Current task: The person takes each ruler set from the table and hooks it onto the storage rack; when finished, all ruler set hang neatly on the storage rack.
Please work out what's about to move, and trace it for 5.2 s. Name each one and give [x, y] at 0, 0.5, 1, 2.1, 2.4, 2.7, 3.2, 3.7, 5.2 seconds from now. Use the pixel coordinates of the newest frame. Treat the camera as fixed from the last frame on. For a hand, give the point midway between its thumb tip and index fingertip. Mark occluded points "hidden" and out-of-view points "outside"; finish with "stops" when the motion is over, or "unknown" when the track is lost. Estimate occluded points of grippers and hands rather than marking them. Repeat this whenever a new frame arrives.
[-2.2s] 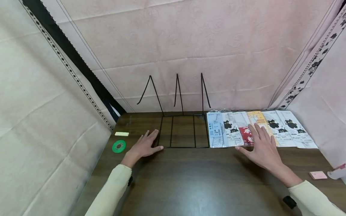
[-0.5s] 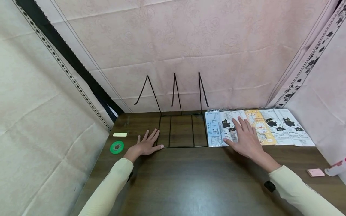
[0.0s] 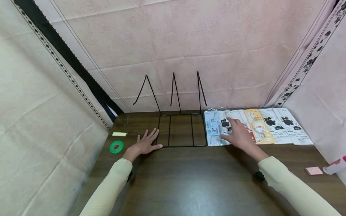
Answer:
light blue ruler set packet: [213, 128] [213, 128] [213, 128] [213, 128] [214, 127] [214, 127] [212, 128] [212, 127] [201, 123]
right hand: [222, 127] [215, 127] [214, 127] [213, 133] [213, 131] [212, 130] [212, 132] [214, 131] [211, 127]

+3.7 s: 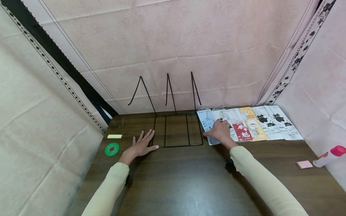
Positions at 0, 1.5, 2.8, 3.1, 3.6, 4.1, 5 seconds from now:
light blue ruler set packet: [208, 126] [197, 122] [157, 118] [153, 115] [153, 113] [153, 108] [153, 99]
right hand: [210, 130] [207, 126] [170, 123] [165, 121] [164, 120] [164, 114] [161, 106]

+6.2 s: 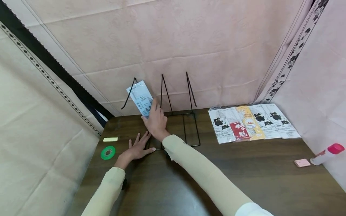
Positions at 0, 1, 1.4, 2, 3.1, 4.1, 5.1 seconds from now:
white ruler set packet with black cartoon: [221, 126] [221, 126] [221, 126] [221, 126] [221, 126] [217, 125] [210, 117]
right hand: [147, 107] [168, 119] [190, 120] [211, 119] [217, 122] [217, 128] [213, 120]

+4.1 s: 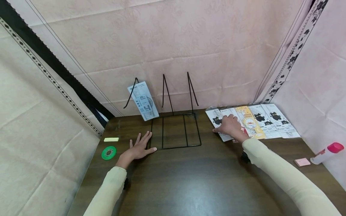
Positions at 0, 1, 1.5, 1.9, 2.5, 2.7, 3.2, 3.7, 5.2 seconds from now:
white ruler set packet with black cartoon: [218, 125] [211, 117] [201, 116] [194, 118] [185, 118] [183, 118] [181, 114] [179, 111] [171, 99]
right hand: [218, 128] [214, 120] [206, 118] [200, 122] [193, 122] [190, 122] [187, 119] [185, 117] [173, 104]

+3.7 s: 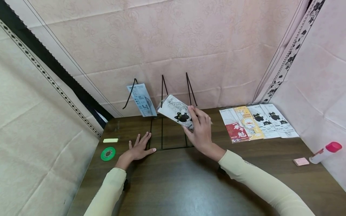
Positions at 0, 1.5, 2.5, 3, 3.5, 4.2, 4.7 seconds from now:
white ruler set packet with black cartoon: [178, 112] [171, 99] [167, 95] [164, 97] stops
right hand: [185, 117] [172, 105] [168, 100] [167, 103] [171, 113] [198, 118] [220, 115]

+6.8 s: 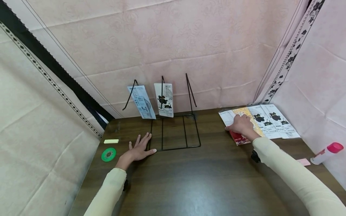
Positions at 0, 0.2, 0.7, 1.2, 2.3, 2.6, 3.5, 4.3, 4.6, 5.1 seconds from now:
red and white ruler set packet: [234, 127] [233, 126] [231, 124] [225, 118] [220, 114] [219, 112] [216, 107] [211, 95] [208, 92] [203, 90]
right hand: [230, 125] [230, 126] [228, 121] [224, 117] [221, 114] [220, 113] [216, 108] [211, 97] [209, 93] [203, 92]

